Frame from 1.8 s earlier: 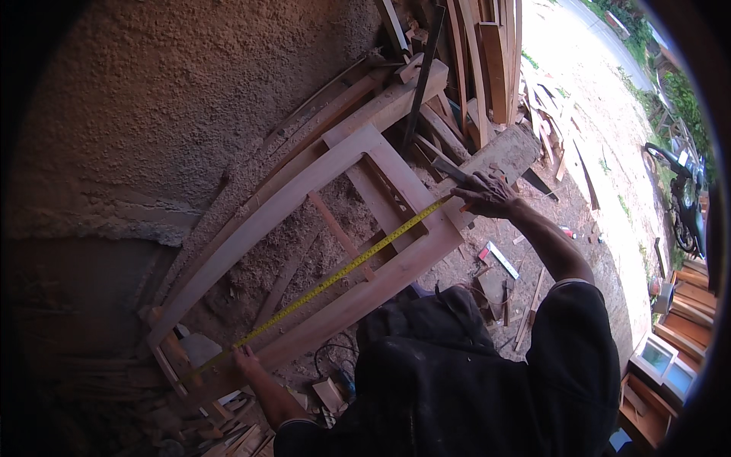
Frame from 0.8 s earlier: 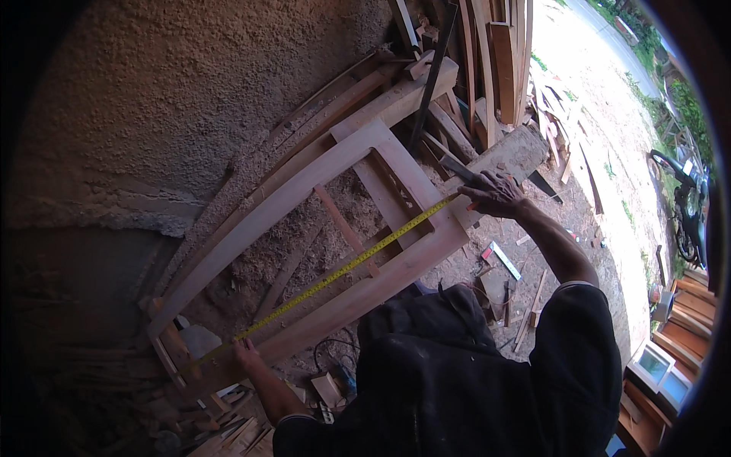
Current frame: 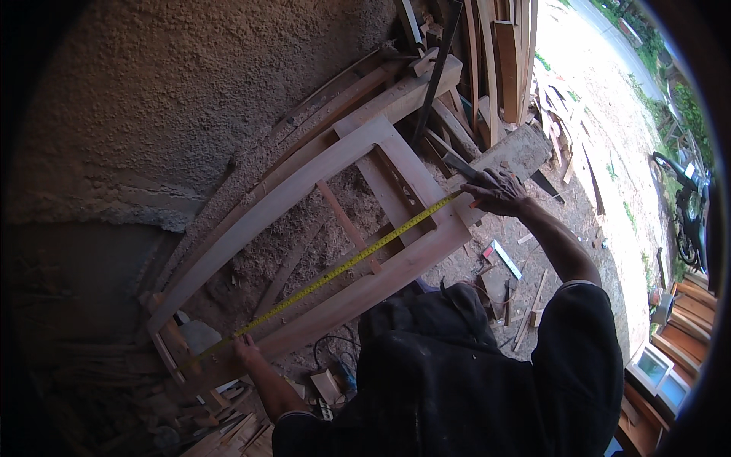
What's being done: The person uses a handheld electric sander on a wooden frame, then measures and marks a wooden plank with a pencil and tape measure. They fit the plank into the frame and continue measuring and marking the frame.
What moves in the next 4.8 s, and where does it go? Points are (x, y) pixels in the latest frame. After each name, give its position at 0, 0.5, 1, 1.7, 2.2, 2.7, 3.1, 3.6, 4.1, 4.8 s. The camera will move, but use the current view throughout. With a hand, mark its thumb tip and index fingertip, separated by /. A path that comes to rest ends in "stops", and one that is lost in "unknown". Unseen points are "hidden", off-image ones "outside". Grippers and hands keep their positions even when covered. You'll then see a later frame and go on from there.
tape measure with yellow blade and blue case: (337, 272) (337, 272) (326, 284) (311, 283) (421, 276) (523, 148) (523, 154) (523, 162) stops
thin reddish wooden strip: (347, 226) (347, 226) (347, 226) (347, 226) (347, 226) (347, 226) (359, 208) (295, 314) (483, 284) (570, 316)
orange pencil: (473, 205) (473, 204) (469, 221) (421, 272) (415, 270) (395, 291) (380, 306) (363, 323) (469, 321) (461, 397)
left hand: (229, 334)/(234, 333) (229, 334)/(235, 333) (234, 330)/(238, 327) (293, 277)/(306, 275) (402, 274)/(408, 270) (366, 254)/(349, 245) (381, 221)/(379, 215) (339, 317)/(341, 316) (466, 295)/(468, 297) (554, 313)/(549, 317)
right hand: (476, 207)/(464, 188) (476, 207)/(463, 187) (472, 225)/(456, 204) (427, 287)/(414, 245) (418, 290)/(421, 236) (509, 157)/(520, 136) (503, 136)/(516, 122) (364, 330)/(356, 317) (463, 326)/(466, 323) (462, 396)/(457, 394)

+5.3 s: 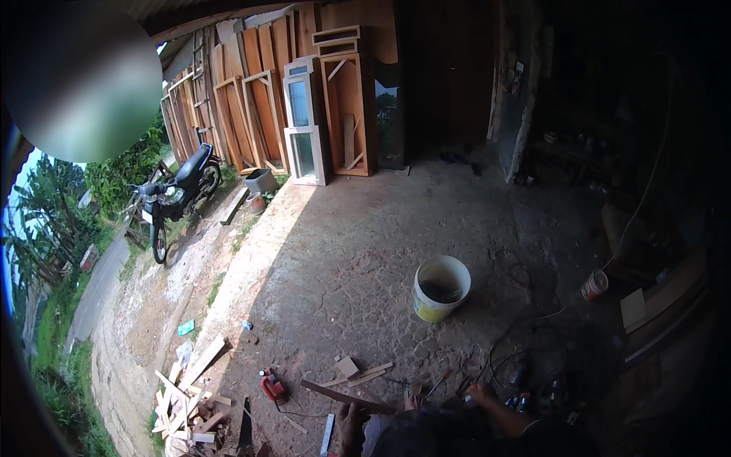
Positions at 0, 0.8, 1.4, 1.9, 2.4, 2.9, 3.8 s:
thin reddish wooden strip: (348, 399) (366, 217) (379, 143) (385, 108) (392, 89) stops
orange pencil: hidden hidden (409, 154) (411, 115) (414, 96) stops
left hand: (354, 402)/(358, 402) (352, 222)/(355, 223) (354, 153)/(352, 154) (364, 118)/(363, 120) (375, 97)/(373, 97) (376, 92)/(373, 93) (376, 90)/(375, 91)
right hand: (467, 391)/(472, 392) (396, 239)/(398, 243) (403, 154)/(405, 153) (405, 115)/(406, 115) (409, 96)/(410, 96) stops

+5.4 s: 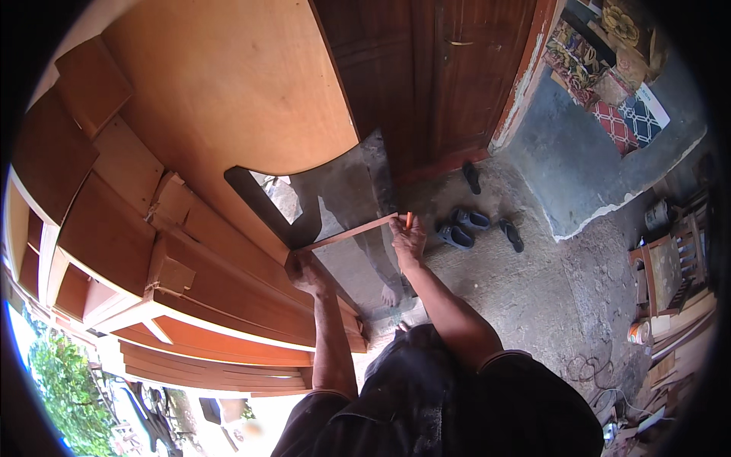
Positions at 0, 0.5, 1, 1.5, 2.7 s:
thin reddish wooden strip: (348, 233) (346, 232) (346, 232) (348, 232) (411, 307)
orange pencil: (409, 221) (409, 217) (410, 217) (411, 216) (466, 288)
left hand: (299, 253)/(307, 260) (297, 247)/(298, 244) (298, 246)/(301, 245) (295, 247)/(306, 246) (357, 353)/(358, 353)
right hand: (390, 219)/(397, 222) (389, 217)/(399, 216) (389, 218)/(401, 216) (391, 217)/(401, 215) (456, 295)/(459, 291)

